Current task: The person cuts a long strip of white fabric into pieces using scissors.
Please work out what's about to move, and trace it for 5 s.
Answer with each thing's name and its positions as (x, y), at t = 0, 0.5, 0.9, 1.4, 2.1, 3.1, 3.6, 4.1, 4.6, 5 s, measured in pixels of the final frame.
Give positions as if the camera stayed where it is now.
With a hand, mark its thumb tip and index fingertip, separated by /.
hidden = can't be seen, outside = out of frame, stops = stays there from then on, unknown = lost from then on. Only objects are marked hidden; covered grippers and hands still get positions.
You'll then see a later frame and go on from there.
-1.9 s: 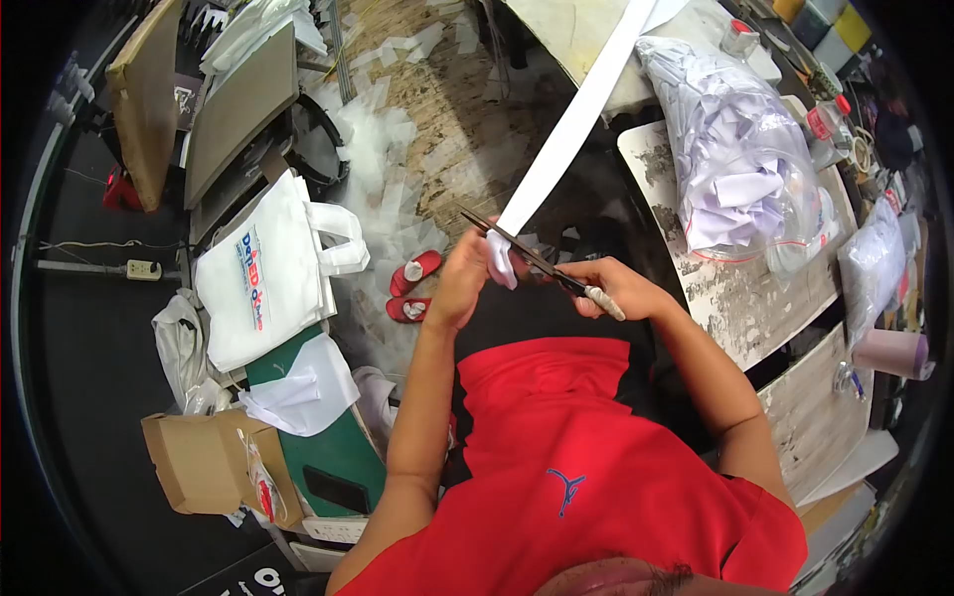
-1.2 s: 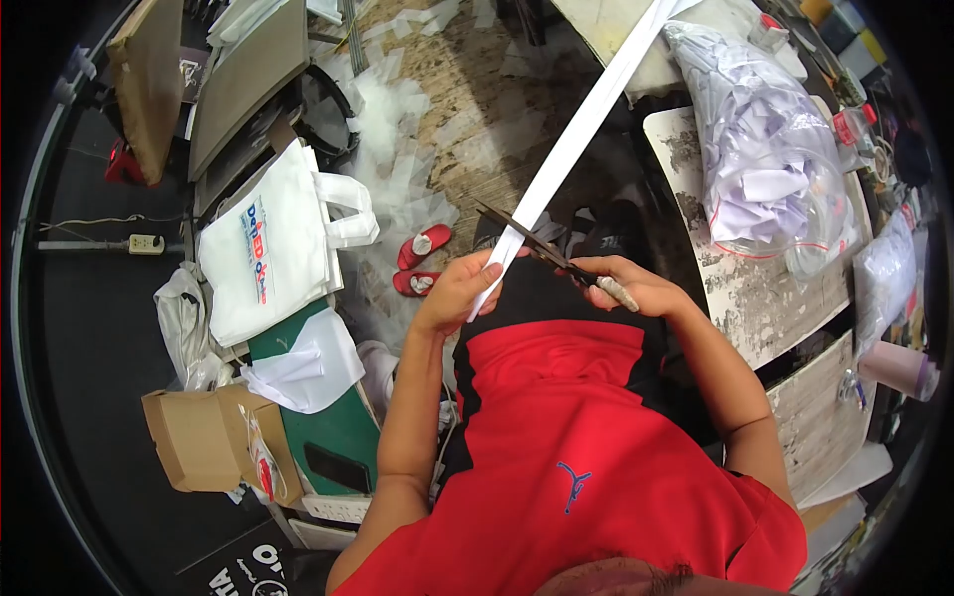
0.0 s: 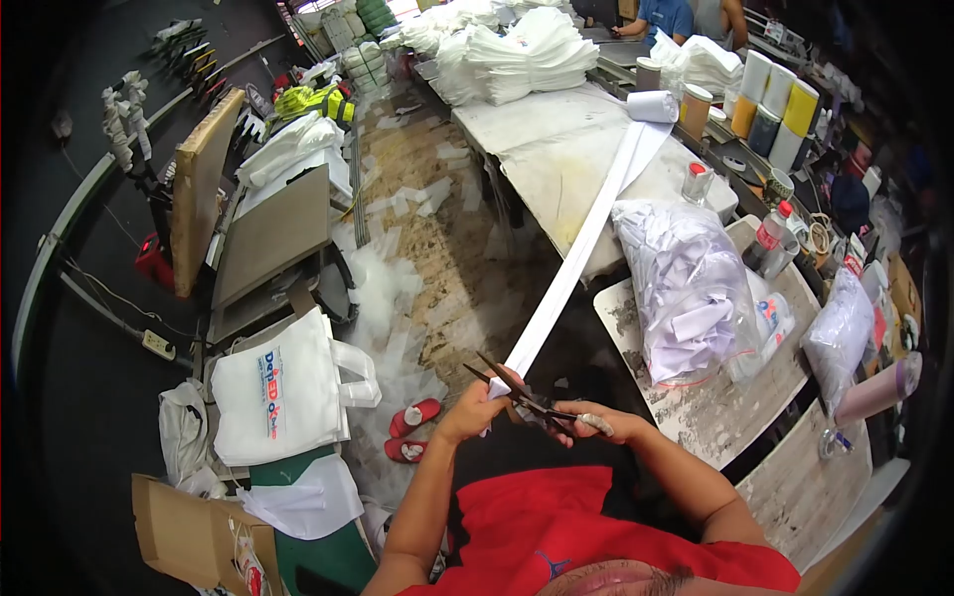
large metal scissors: (532, 404) (530, 404) (530, 405) (526, 403) (525, 403) (523, 428) (526, 426) stops
long white fabric strip: (589, 238) (589, 235) (591, 232) (589, 234) (589, 231) (549, 258) (553, 268) (556, 270) (560, 275) (555, 285)
left hand: (512, 397)/(519, 381) (509, 383)/(519, 376) (509, 374)/(516, 374) (507, 371)/(513, 373) (511, 366)/(517, 378) (407, 430)/(414, 435) (413, 419)/(448, 436) (449, 432)/(459, 425) (459, 439)/(463, 443) (450, 437)/(454, 444)
right hand: (574, 426)/(551, 426) (570, 426)/(555, 435) (561, 430)/(547, 437) (553, 430)/(554, 436) (543, 434)/(550, 433) (563, 459)/(550, 451) (550, 449)/(550, 450) (542, 447)/(554, 448) (541, 443)/(559, 444) (544, 448)/(553, 440)

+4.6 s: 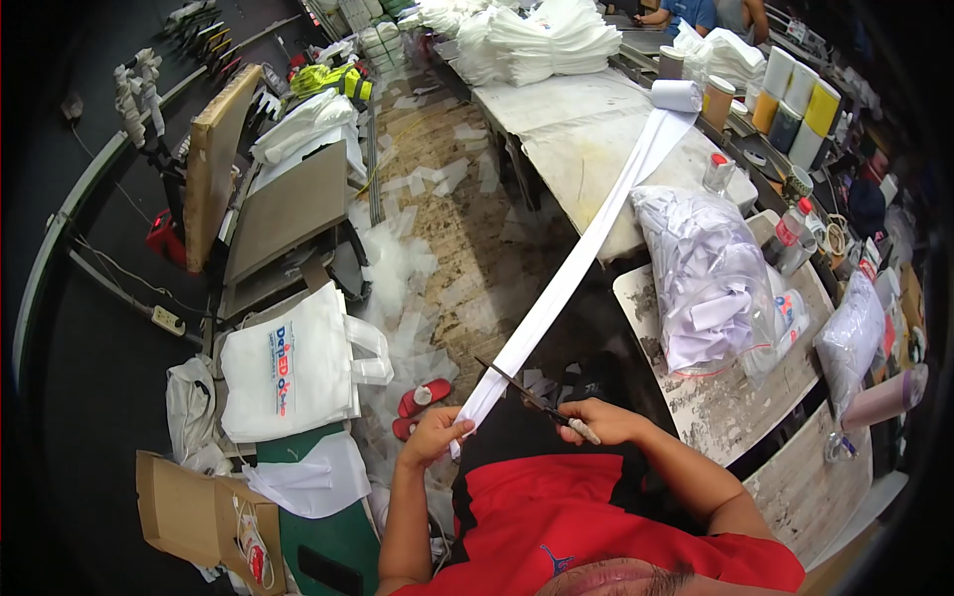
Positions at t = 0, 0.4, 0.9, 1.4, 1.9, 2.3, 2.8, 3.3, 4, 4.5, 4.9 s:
large metal scissors: (541, 404) (543, 405) (529, 411) (537, 404) (543, 399) (534, 398) (536, 399) (531, 399) (536, 431) (524, 429) (527, 407)
long white fabric strip: (581, 256) (576, 266) (548, 314) (577, 268) (607, 229) (605, 227) (606, 229) (600, 226) (542, 303) (538, 326) (560, 292)
bunch of cut white fabric pieces: hidden hidden hidden (461, 408) (507, 392) (506, 405) (512, 412) (494, 390) (433, 458) (467, 482) (445, 406)
left hand: (473, 420)/(476, 424) (464, 417)/(466, 425) (466, 439)/(466, 455) (482, 414)/(477, 390) (529, 374)/(539, 370) (521, 380)/(524, 380) (526, 388)/(532, 385) (502, 359)/(509, 360) (435, 435)/(443, 443) (471, 478)/(483, 475) (465, 400)/(459, 365)
right hand: (556, 427)/(573, 429) (558, 432)/(567, 424) (553, 442)/(559, 437) (566, 434)/(563, 427) (566, 430)/(562, 425) (555, 429)/(568, 430) (553, 432)/(562, 429) (549, 432)/(564, 429) (573, 453)/(574, 448) (551, 453)/(556, 448) (560, 442)/(557, 434)

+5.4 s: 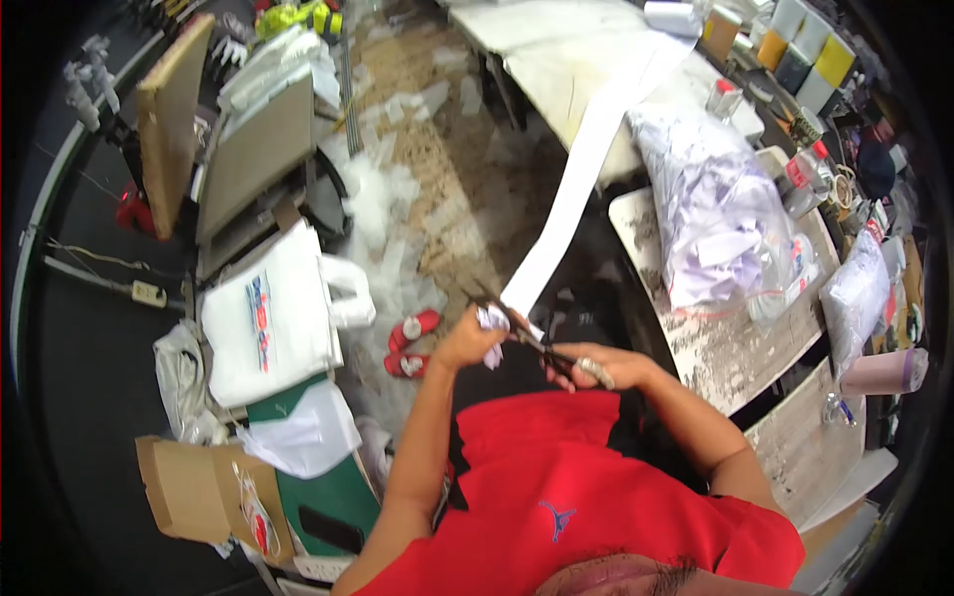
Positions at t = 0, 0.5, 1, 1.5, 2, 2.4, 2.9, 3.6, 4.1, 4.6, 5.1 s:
large metal scissors: (534, 341) (514, 343) (536, 332) (525, 374) (516, 368) (515, 360) (507, 329) (499, 336) (484, 321) (539, 338) (538, 315)
long white fabric strip: (580, 176) (589, 157) (573, 143) (588, 179) (531, 251) (547, 227) (604, 172) (623, 153) (616, 156) (627, 146) (619, 147)
bunch of cut white fabric pieces: (492, 331) (480, 337) (436, 315) (446, 421) (440, 416) (442, 411) (764, 280) (749, 213) hidden hidden hidden
left hand: (507, 327)/(517, 322) (489, 329)/(497, 327) (437, 303)/(439, 306) (447, 416)/(448, 420) (447, 410)/(449, 411) (448, 407)/(450, 408) (766, 290)/(751, 257) (770, 242)/(763, 178) (753, 284)/(750, 237) (342, 212)/(365, 200) (476, 356)/(461, 356)
right hand: (572, 375)/(551, 374) (541, 385)/(564, 381) (563, 365)/(572, 366) (554, 401)/(563, 393) (551, 395)/(551, 392) (550, 395)/(549, 386) (570, 385)/(570, 385) (565, 382)/(567, 390) (552, 384)/(559, 385) (559, 368)/(575, 374) (559, 348)/(570, 360)

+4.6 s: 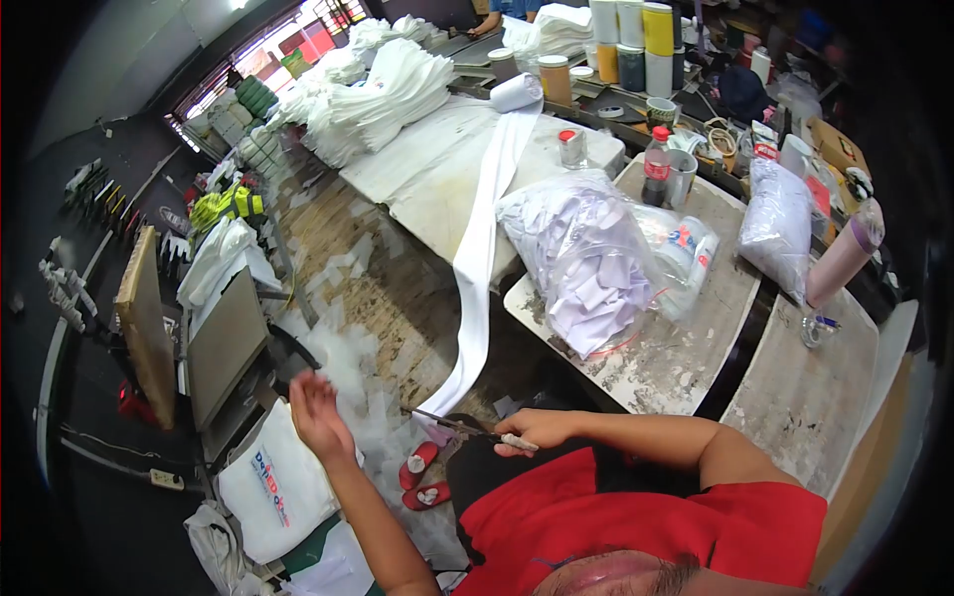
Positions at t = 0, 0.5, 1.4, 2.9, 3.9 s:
large metal scissors: (471, 431) (464, 414) (483, 416) (468, 384) (472, 408)
long white fabric strip: (475, 253) (468, 258) (467, 287) (454, 316) (462, 256)
left hand: (291, 385)/(305, 372) (455, 464)/(444, 469) (449, 465)/(446, 471) (449, 461)/(447, 473) (421, 384)/(435, 372)
right hand: (493, 447)/(519, 447) (489, 432)/(510, 437) (501, 424)/(510, 428) (491, 412)/(503, 413) (493, 428)/(517, 425)

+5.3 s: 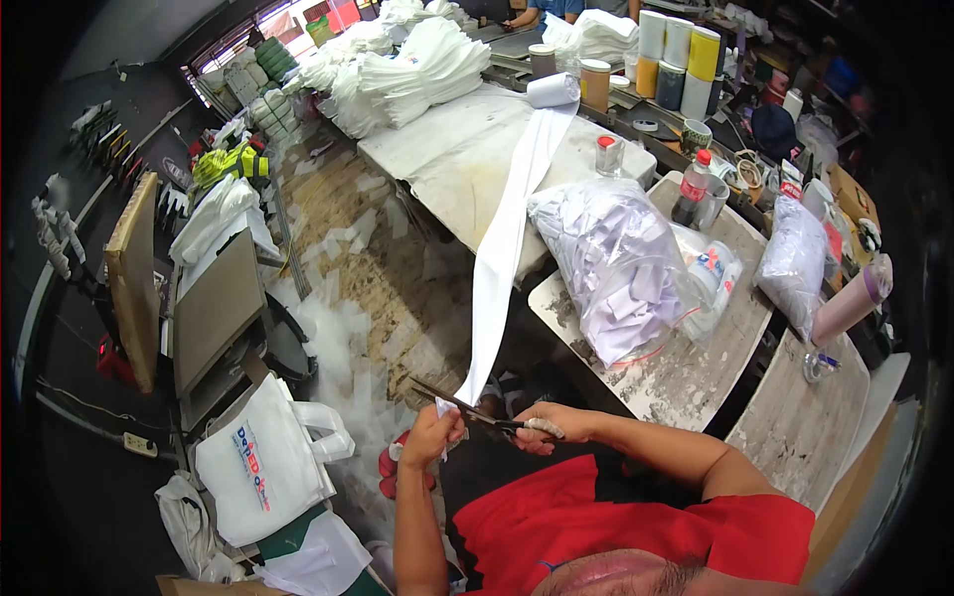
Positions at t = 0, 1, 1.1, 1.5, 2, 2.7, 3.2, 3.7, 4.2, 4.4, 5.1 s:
large metal scissors: (484, 420) (488, 423) (490, 426) (494, 446) (493, 456) (487, 442) (455, 458) (421, 461) (451, 444) (468, 428) (480, 415)
long white fabric strip: (499, 250) (469, 251) (474, 261) (480, 286) (488, 299) (474, 296) (439, 356) (429, 363) (447, 314) (479, 270) (506, 240)
bunch of cut white fabric pieces: (446, 417) (383, 431) (394, 438) (412, 503) (414, 506) (399, 476) (398, 497) (388, 514) (392, 447) (440, 446) (455, 418)
left hand: (457, 403)/(457, 425) (351, 405)/(390, 414) (353, 412)/(397, 428) (395, 464)/(408, 477) (409, 469)/(407, 455) (394, 435)/(399, 429) (390, 466)/(402, 465) (386, 493)/(394, 489) (412, 460)/(392, 411) (461, 433)/(453, 380) (459, 405)/(470, 406)
right hand: (514, 428)/(527, 443) (520, 440)/(530, 447) (518, 441)/(529, 447) (525, 453)/(544, 457) (528, 460)/(543, 464) (522, 444)/(516, 459) (492, 461)/(497, 475) (460, 466)/(464, 479) (492, 460)/(480, 462) (511, 444)/(504, 451) (509, 433)/(508, 443)

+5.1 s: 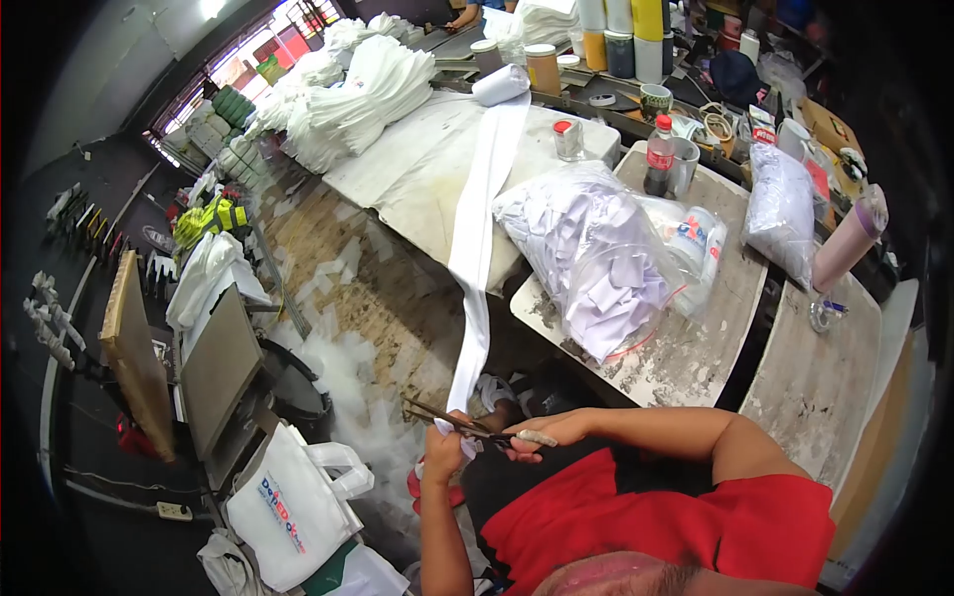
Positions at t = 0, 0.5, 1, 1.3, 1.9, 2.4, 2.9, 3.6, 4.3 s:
large metal scissors: (479, 434) (475, 438) (471, 446) (470, 446) (471, 445) (476, 456) (478, 462) (433, 464) (440, 456)
long white fabric strip: (473, 253) (466, 247) (458, 269) (458, 267) (464, 272) (451, 286) (470, 290) (487, 263) (481, 258)
bunch of cut white fabric pieces: (458, 438) (451, 436) (463, 450) (458, 449) (459, 449) (425, 493) (440, 545) (599, 232) hidden
left hand: (459, 425)/(470, 424) (446, 422)/(457, 419) (460, 438)/(472, 433) (451, 437)/(462, 436) (451, 432)/(461, 432) (423, 483)/(426, 487) (460, 531)/(468, 529) (616, 219)/(596, 190) (636, 274)/(612, 237)
right hand: (509, 448)/(512, 456) (509, 451)/(507, 461) (512, 459)/(508, 468) (500, 458)/(514, 463) (499, 459)/(511, 466) (507, 461)/(522, 468) (516, 471)/(540, 457) (529, 464)/(536, 464) (518, 465)/(522, 465)

